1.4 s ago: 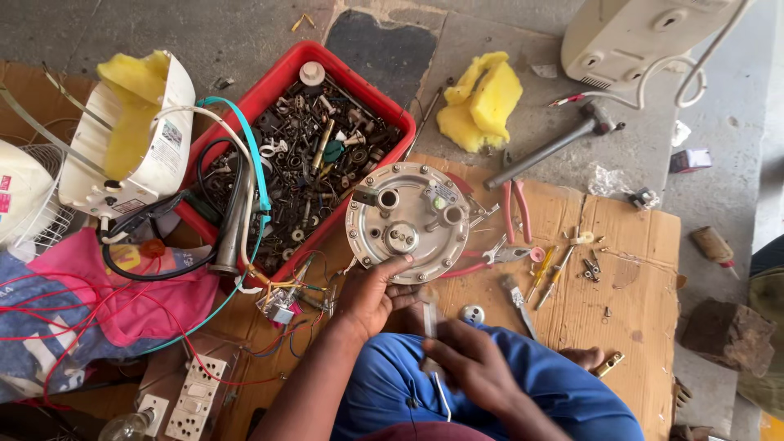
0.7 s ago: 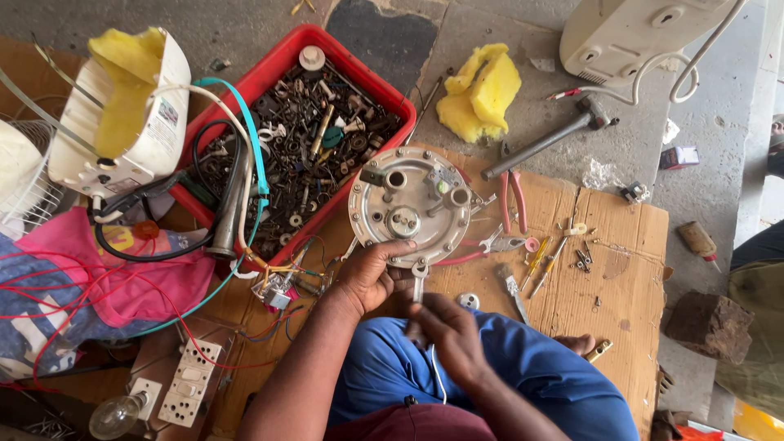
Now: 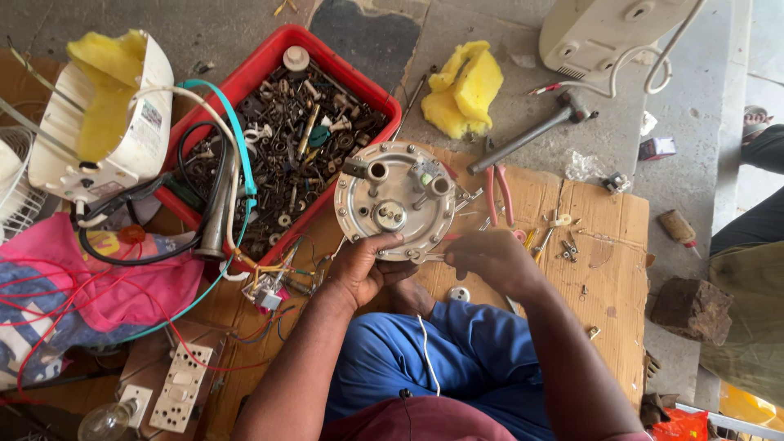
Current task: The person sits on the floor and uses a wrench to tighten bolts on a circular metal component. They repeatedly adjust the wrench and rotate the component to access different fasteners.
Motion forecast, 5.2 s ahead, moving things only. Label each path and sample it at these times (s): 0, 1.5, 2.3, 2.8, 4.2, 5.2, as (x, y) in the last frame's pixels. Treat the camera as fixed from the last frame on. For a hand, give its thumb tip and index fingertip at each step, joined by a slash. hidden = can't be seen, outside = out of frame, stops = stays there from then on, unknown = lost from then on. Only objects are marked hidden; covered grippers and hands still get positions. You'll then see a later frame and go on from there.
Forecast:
silver open-ended wrench: (441, 256) (419, 286) (442, 322) (455, 343) stops
left hand: (398, 237)/(402, 226) (403, 233)/(406, 224) (396, 232)/(408, 228) (385, 224)/(398, 225) (380, 219)/(404, 226) (385, 215)/(409, 224)
right hand: (455, 257)/(452, 259) (427, 288)/(400, 304) (492, 298)/(476, 295) (408, 257)/(416, 256) (417, 239)/(414, 227) (415, 253)/(411, 248)

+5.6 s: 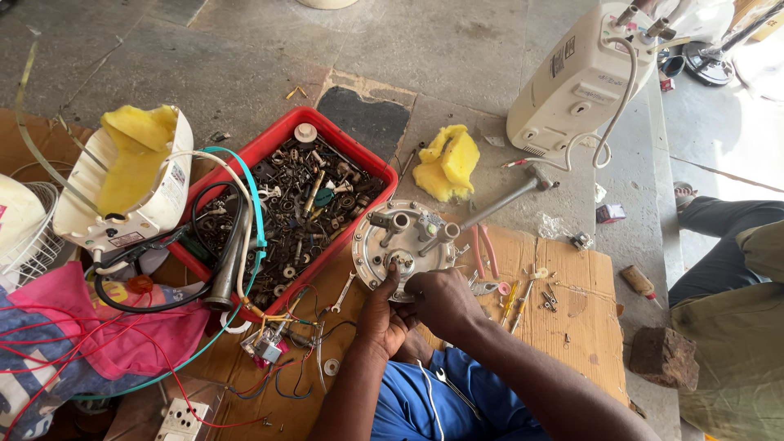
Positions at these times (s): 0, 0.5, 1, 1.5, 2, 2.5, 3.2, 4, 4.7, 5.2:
left hand: (390, 269)/(408, 277) (398, 279)/(412, 277) (402, 283)/(409, 280) (409, 299)/(408, 281) (402, 343)/(407, 334) unknown
right hand: (414, 298)/(408, 292) (429, 290)/(434, 303) (421, 295)/(428, 301) (418, 293)/(421, 289) (472, 259)/(470, 256) (450, 228)/(445, 225) (549, 343)/(546, 335) (454, 325)/(444, 312) (415, 301)/(412, 290) (429, 285)/(425, 293)

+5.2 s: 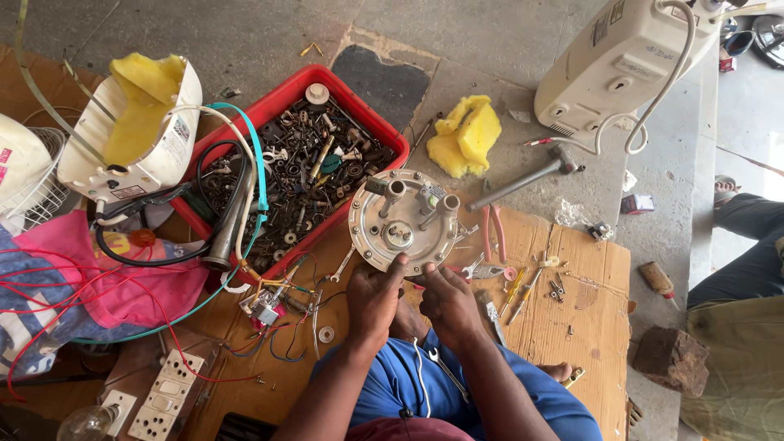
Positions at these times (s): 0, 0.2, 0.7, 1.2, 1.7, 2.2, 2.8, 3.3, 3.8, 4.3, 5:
left hand: (403, 260)/(401, 265) (399, 261)/(399, 254) (390, 266)/(387, 258) (387, 261)/(388, 259) (403, 261)/(397, 251) (407, 260)/(398, 248) stops
right hand: (432, 268)/(427, 277) (428, 266)/(431, 277) (432, 304)/(431, 299) (445, 328)/(438, 323) (420, 285)/(417, 276) (418, 279)/(419, 270) (414, 281)/(420, 271) (410, 295)/(429, 266) (420, 300)/(434, 287) (416, 310)/(430, 284) (421, 277)/(423, 262)

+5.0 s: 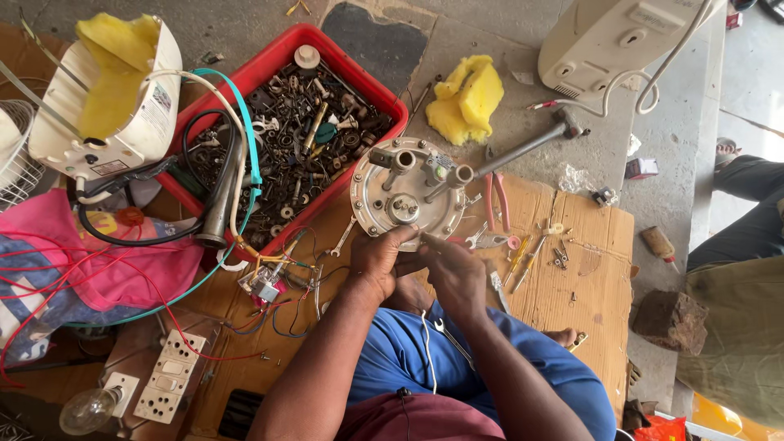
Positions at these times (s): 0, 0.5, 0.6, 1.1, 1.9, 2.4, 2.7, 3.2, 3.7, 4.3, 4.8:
round metal heater tank with bolted flange: (407, 195) (406, 191) (407, 190) (397, 191) (402, 193) (398, 191) (396, 192) (389, 197) (391, 199) (404, 196) (403, 200)
silver open-ended wrench: (454, 344) (454, 344) (454, 344) (454, 344) (454, 344) (454, 344) (454, 344) (454, 339) (453, 334) (421, 288) (415, 264)
left hand: (412, 228)/(405, 217) (412, 221)/(403, 209) (413, 223)/(403, 210) (405, 221)/(396, 209) (407, 228)/(395, 214) (406, 219)/(393, 203) (402, 226)/(397, 221) (395, 233)/(389, 229) (393, 233)/(389, 235) (415, 208)/(355, 155) (438, 204)/(395, 178)
right hand: (425, 250)/(427, 235) (422, 247)/(422, 233) (424, 248)/(423, 238) (414, 243)/(417, 235) (421, 250)/(420, 242) (420, 243)/(425, 242) (451, 340)/(452, 340) (448, 362)/(449, 352) (453, 355)/(452, 352) (408, 296)/(402, 302) (385, 280)/(381, 283)

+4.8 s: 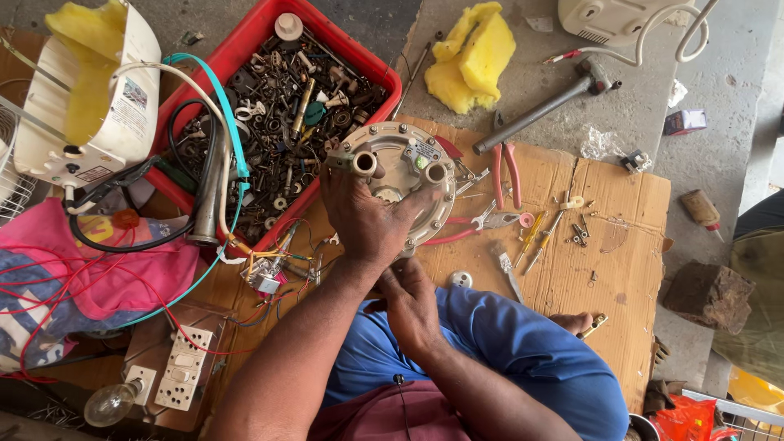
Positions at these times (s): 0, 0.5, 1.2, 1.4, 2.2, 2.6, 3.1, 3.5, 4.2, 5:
silver open-ended wrench: (402, 263) (409, 285) (413, 256) (418, 254) (431, 248) (428, 237) (393, 300) (435, 236) (424, 251) (439, 235)
left hand: (434, 189)/(383, 164) (415, 195)/(372, 164) (417, 195)/(372, 144) (423, 196)/(379, 141) (430, 191)/(395, 157) (360, 212)/(357, 198) (384, 214)/(392, 202) (391, 210)/(396, 196) (393, 213)/(399, 201) (395, 216)/(395, 197)
right hand: (385, 268)/(382, 269) (402, 282)/(394, 283) (418, 264)/(408, 266) (483, 247)/(468, 242) (450, 249)/(446, 251) (441, 235)/(444, 241) (402, 288)/(394, 296) (444, 236)/(447, 250) (419, 256)/(412, 256) (438, 237)/(454, 245)

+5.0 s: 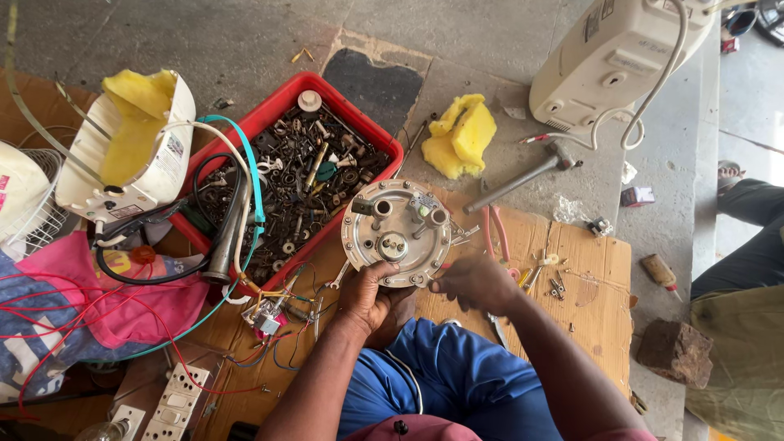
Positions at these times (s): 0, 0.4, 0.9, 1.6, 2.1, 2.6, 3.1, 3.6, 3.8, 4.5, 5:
silver open-ended wrench: (435, 283) (433, 282) (433, 309) (472, 297) (495, 290) (538, 356) (527, 326) (477, 262) stops
silver open-ended wrench: (466, 234) (466, 234) (466, 234) (466, 234) (466, 234) (466, 234) (466, 234) (466, 234) (466, 234) (512, 276) (551, 310)
left hand: (394, 266)/(393, 250) (394, 268)/(391, 250) (393, 266)/(394, 251) (381, 266)/(384, 245) (319, 263)/(310, 258) (348, 287)/(346, 285) (341, 357)/(342, 366) (345, 374)/(337, 371) (349, 371)/(341, 367) (363, 365)/(358, 363) (359, 348)/(362, 343)
right hand: (433, 286)/(446, 295) (428, 290)/(441, 301) (441, 311)/(427, 317) (450, 302)/(446, 301) (506, 314)/(496, 297) (548, 362)/(540, 350) (501, 350)/(504, 348) (456, 312)/(451, 309) (458, 262)/(455, 265) (492, 244)/(488, 248) (558, 283)/(549, 282)

